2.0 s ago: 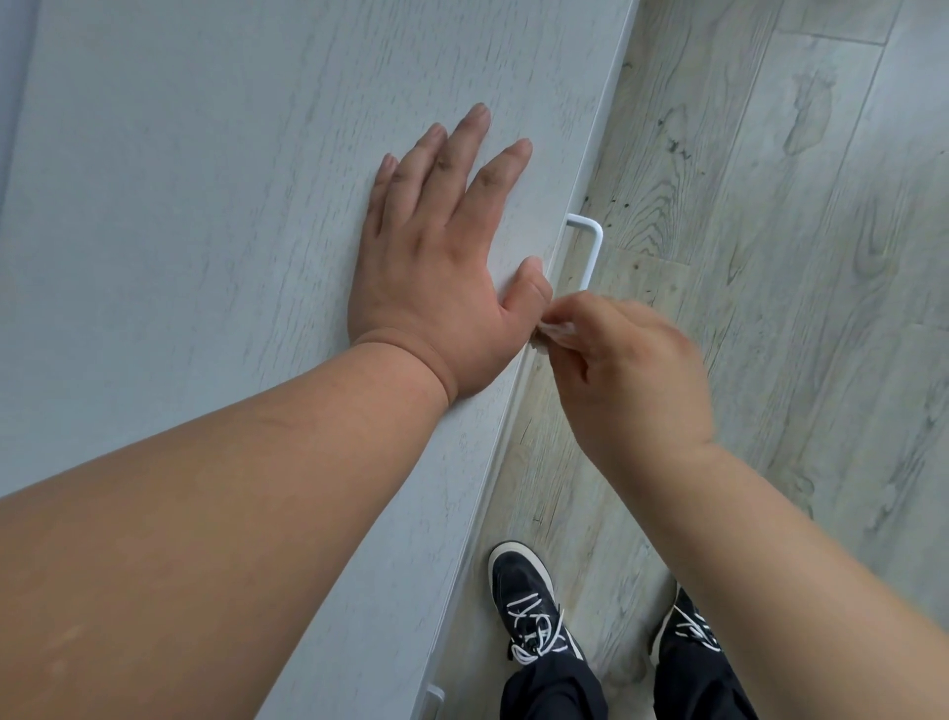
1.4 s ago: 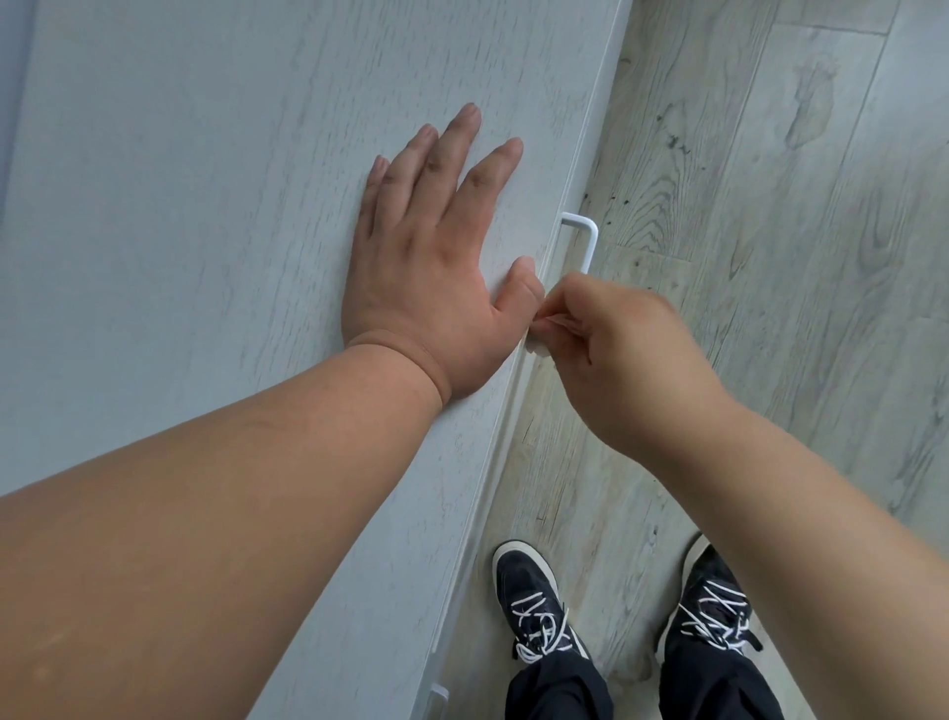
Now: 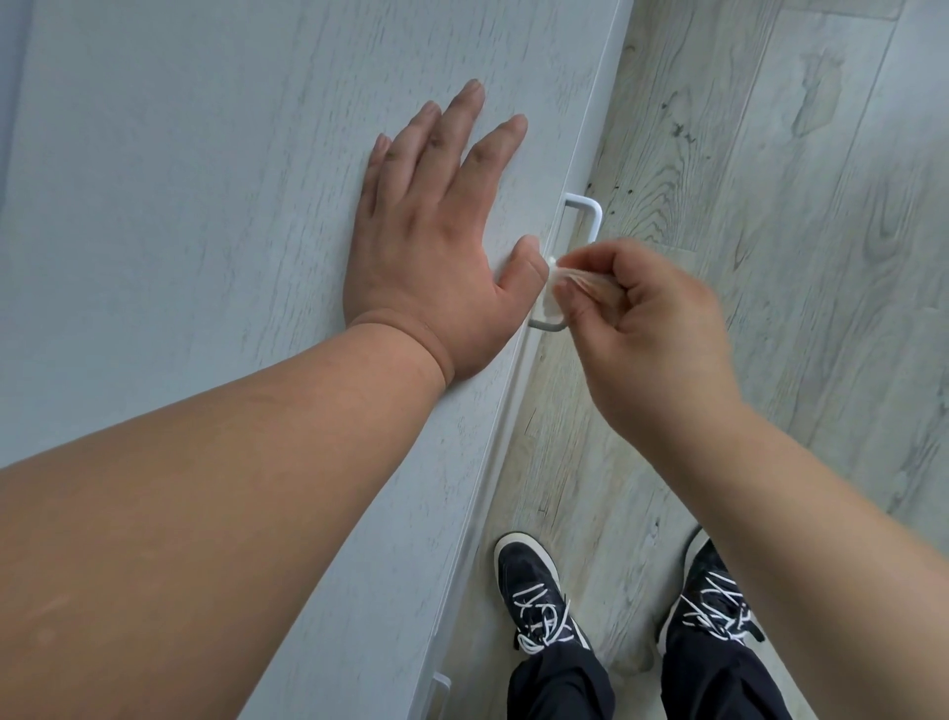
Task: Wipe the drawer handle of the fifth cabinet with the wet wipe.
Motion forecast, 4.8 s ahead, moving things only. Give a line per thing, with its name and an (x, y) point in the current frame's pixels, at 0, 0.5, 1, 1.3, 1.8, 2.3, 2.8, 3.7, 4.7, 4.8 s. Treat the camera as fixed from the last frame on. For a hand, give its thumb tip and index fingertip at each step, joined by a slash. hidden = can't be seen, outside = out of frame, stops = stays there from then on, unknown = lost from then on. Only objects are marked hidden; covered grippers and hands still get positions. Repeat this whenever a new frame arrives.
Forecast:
crumpled white wet wipe: (578, 285) (553, 309) (546, 315) (549, 313) (560, 296) (540, 314) (557, 294) (566, 301) (580, 281) (579, 287)
right hand: (568, 282)/(563, 269) (556, 302)/(544, 305) (538, 311)/(533, 324) (548, 303)/(539, 317) (552, 289)/(538, 310) (545, 314)/(541, 331) (560, 291)/(559, 307) (564, 306)/(582, 328) (570, 275)/(555, 284) (569, 277)/(554, 285)

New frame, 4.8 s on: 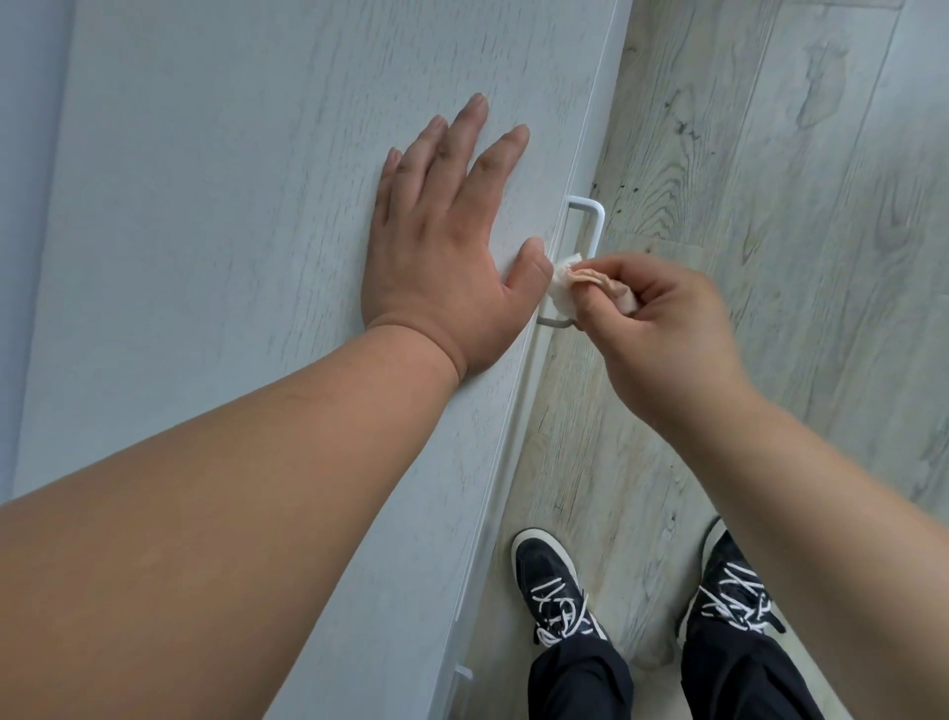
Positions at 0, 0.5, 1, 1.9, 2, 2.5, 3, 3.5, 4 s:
crumpled white wet wipe: (584, 284) (622, 383) (570, 626) outside outside outside outside outside (491, 707)
left hand: (527, 237)/(510, 128) (527, 372)/(514, 278) outside/(390, 606) outside outside outside outside/(393, 704) outside/(393, 707) outside/(391, 706)
right hand: (574, 275)/(560, 282) (610, 368)/(598, 377) (554, 622)/(554, 631) outside outside outside outside outside outside/(484, 695)

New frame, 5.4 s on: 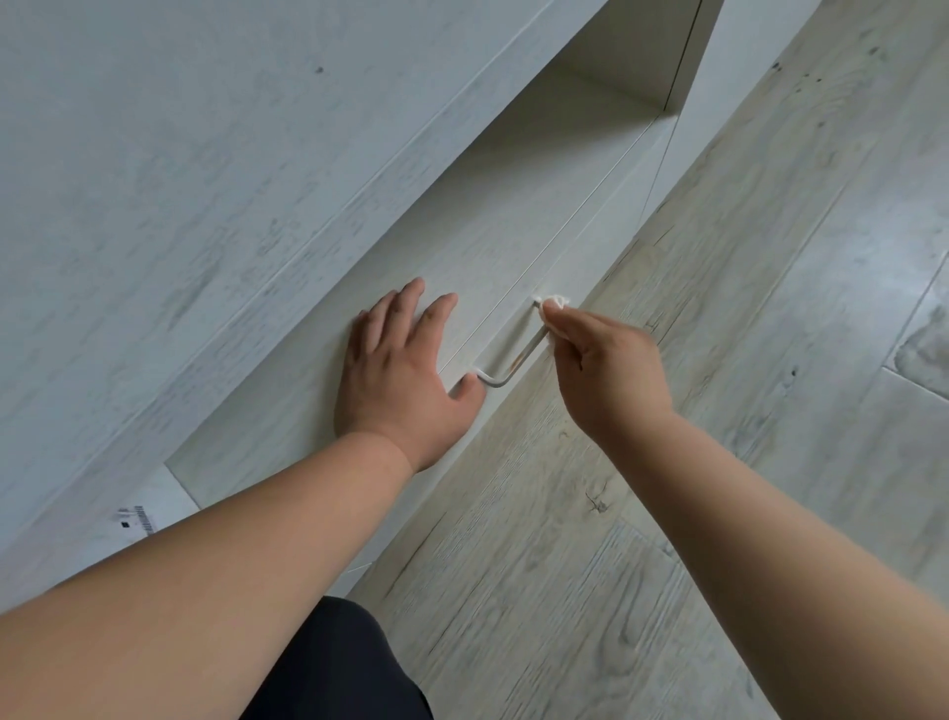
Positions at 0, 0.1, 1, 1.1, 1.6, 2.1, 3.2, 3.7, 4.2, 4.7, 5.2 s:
crumpled white wet wipe: (555, 310) (553, 307) (555, 323) (550, 310) (553, 317) (558, 326) (553, 339) (544, 347) (550, 319) (553, 309) (554, 309)
right hand: (562, 330)/(546, 302) (561, 326)/(544, 298) (555, 336)/(543, 306) (556, 323)/(545, 296) (559, 316)/(543, 305) (562, 321)/(546, 329) (551, 314)/(564, 317) (537, 331)/(549, 354) (553, 306)/(548, 309) (545, 301)/(539, 305) (543, 305)/(556, 323)

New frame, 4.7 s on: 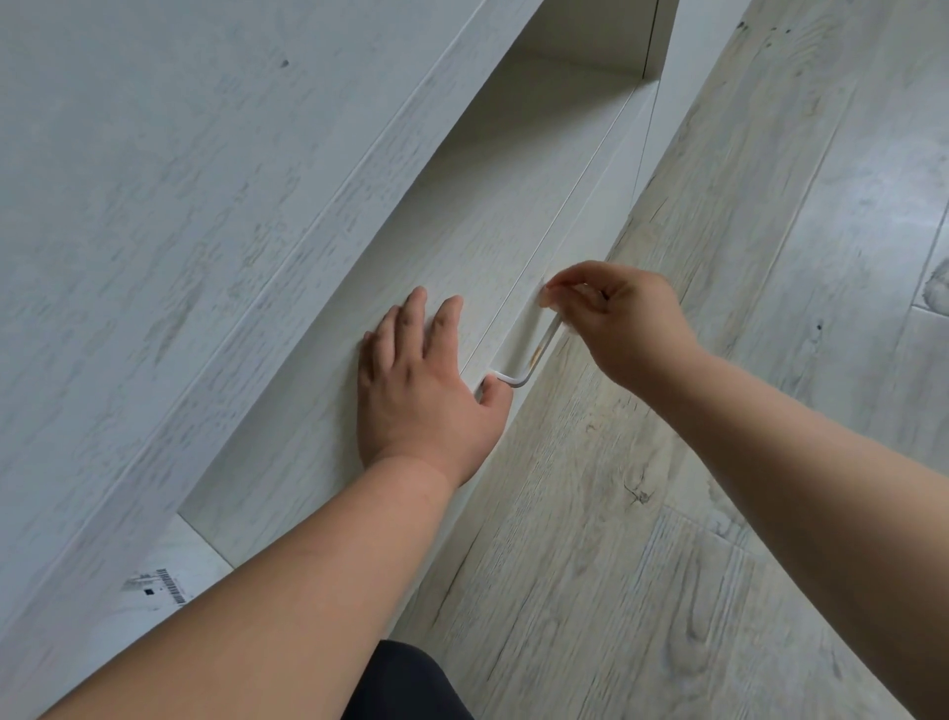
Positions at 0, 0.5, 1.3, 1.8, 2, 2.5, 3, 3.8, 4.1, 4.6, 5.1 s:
crumpled white wet wipe: (564, 297) (564, 297) (566, 303) (563, 325) (562, 306) (563, 332) (570, 313) (532, 378) (526, 374) (518, 387) (518, 387)
left hand: (488, 371)/(449, 296) (490, 370)/(449, 295) (488, 371)/(450, 298) (488, 372)/(449, 298) (489, 372)/(450, 297) (488, 373)/(449, 298) (489, 370)/(449, 296) (487, 378)/(451, 295) (486, 380)/(449, 294) (478, 420)/(456, 314) (471, 406)/(457, 314)
right hand: (553, 289)/(547, 295) (552, 295)/(568, 311) (554, 298)/(558, 309) (548, 316)/(544, 321) (555, 293)/(549, 305) (562, 319)/(564, 336) (564, 296)/(570, 309) (522, 362)/(520, 368) (528, 369)/(516, 364) (517, 377)/(524, 392) (513, 376)/(521, 395)

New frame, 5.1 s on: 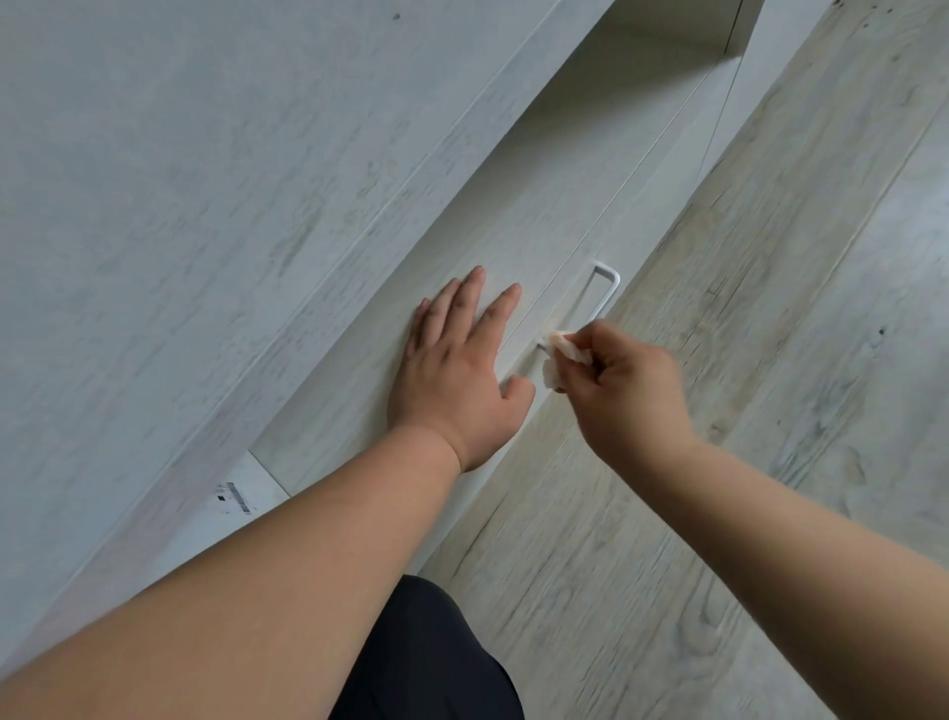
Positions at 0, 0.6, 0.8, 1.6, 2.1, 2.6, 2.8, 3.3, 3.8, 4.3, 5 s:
crumpled white wet wipe: (562, 356) (564, 343) (550, 349) (555, 343) (587, 330) (551, 365) (554, 359) (553, 360) stops
right hand: (558, 345)/(564, 364) (567, 325)/(573, 351) (547, 334)/(553, 361) (551, 328)/(562, 355) (586, 320)/(590, 331) (547, 363)/(563, 372) (546, 354)/(572, 366) (543, 358)/(538, 374) (535, 350)/(534, 352) (536, 357)/(546, 375) (538, 361)/(536, 368)

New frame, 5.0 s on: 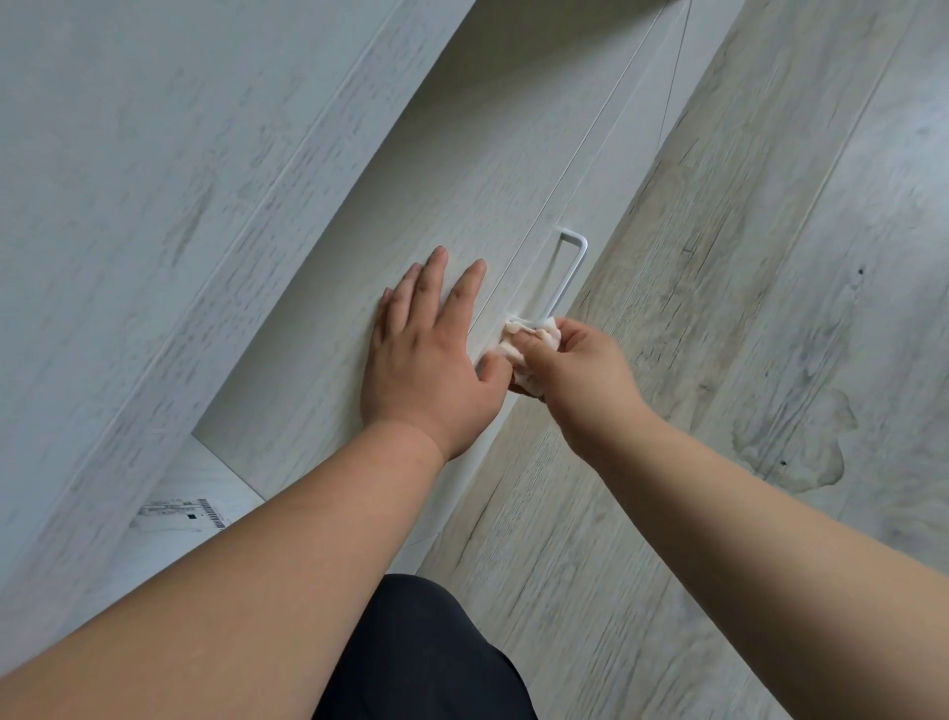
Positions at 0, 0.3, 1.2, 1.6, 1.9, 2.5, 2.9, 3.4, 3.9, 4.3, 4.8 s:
crumpled white wet wipe: (529, 343) (537, 347) (552, 337) (560, 327) (555, 342) (586, 292) (576, 307) (588, 289) (581, 294) (583, 287) (600, 255)
left hand: (492, 348)/(471, 259) (489, 347)/(472, 260) (492, 338)/(473, 257) (518, 295)/(508, 218) (519, 297)/(508, 218) (522, 299)/(508, 217) (522, 296)/(510, 214) (523, 296)/(507, 214) (522, 294)/(508, 215) (535, 260)/(517, 194) (537, 260)/(520, 189)
right hand: (513, 338)/(512, 346) (529, 345)/(521, 335) (538, 336)/(527, 343) (552, 318)/(533, 337) (540, 335)/(533, 353) (569, 291)/(556, 307) (559, 308)/(545, 324) (573, 287)/(557, 297) (569, 294)/(551, 308) (575, 287)/(560, 309) (588, 252)/(567, 259)

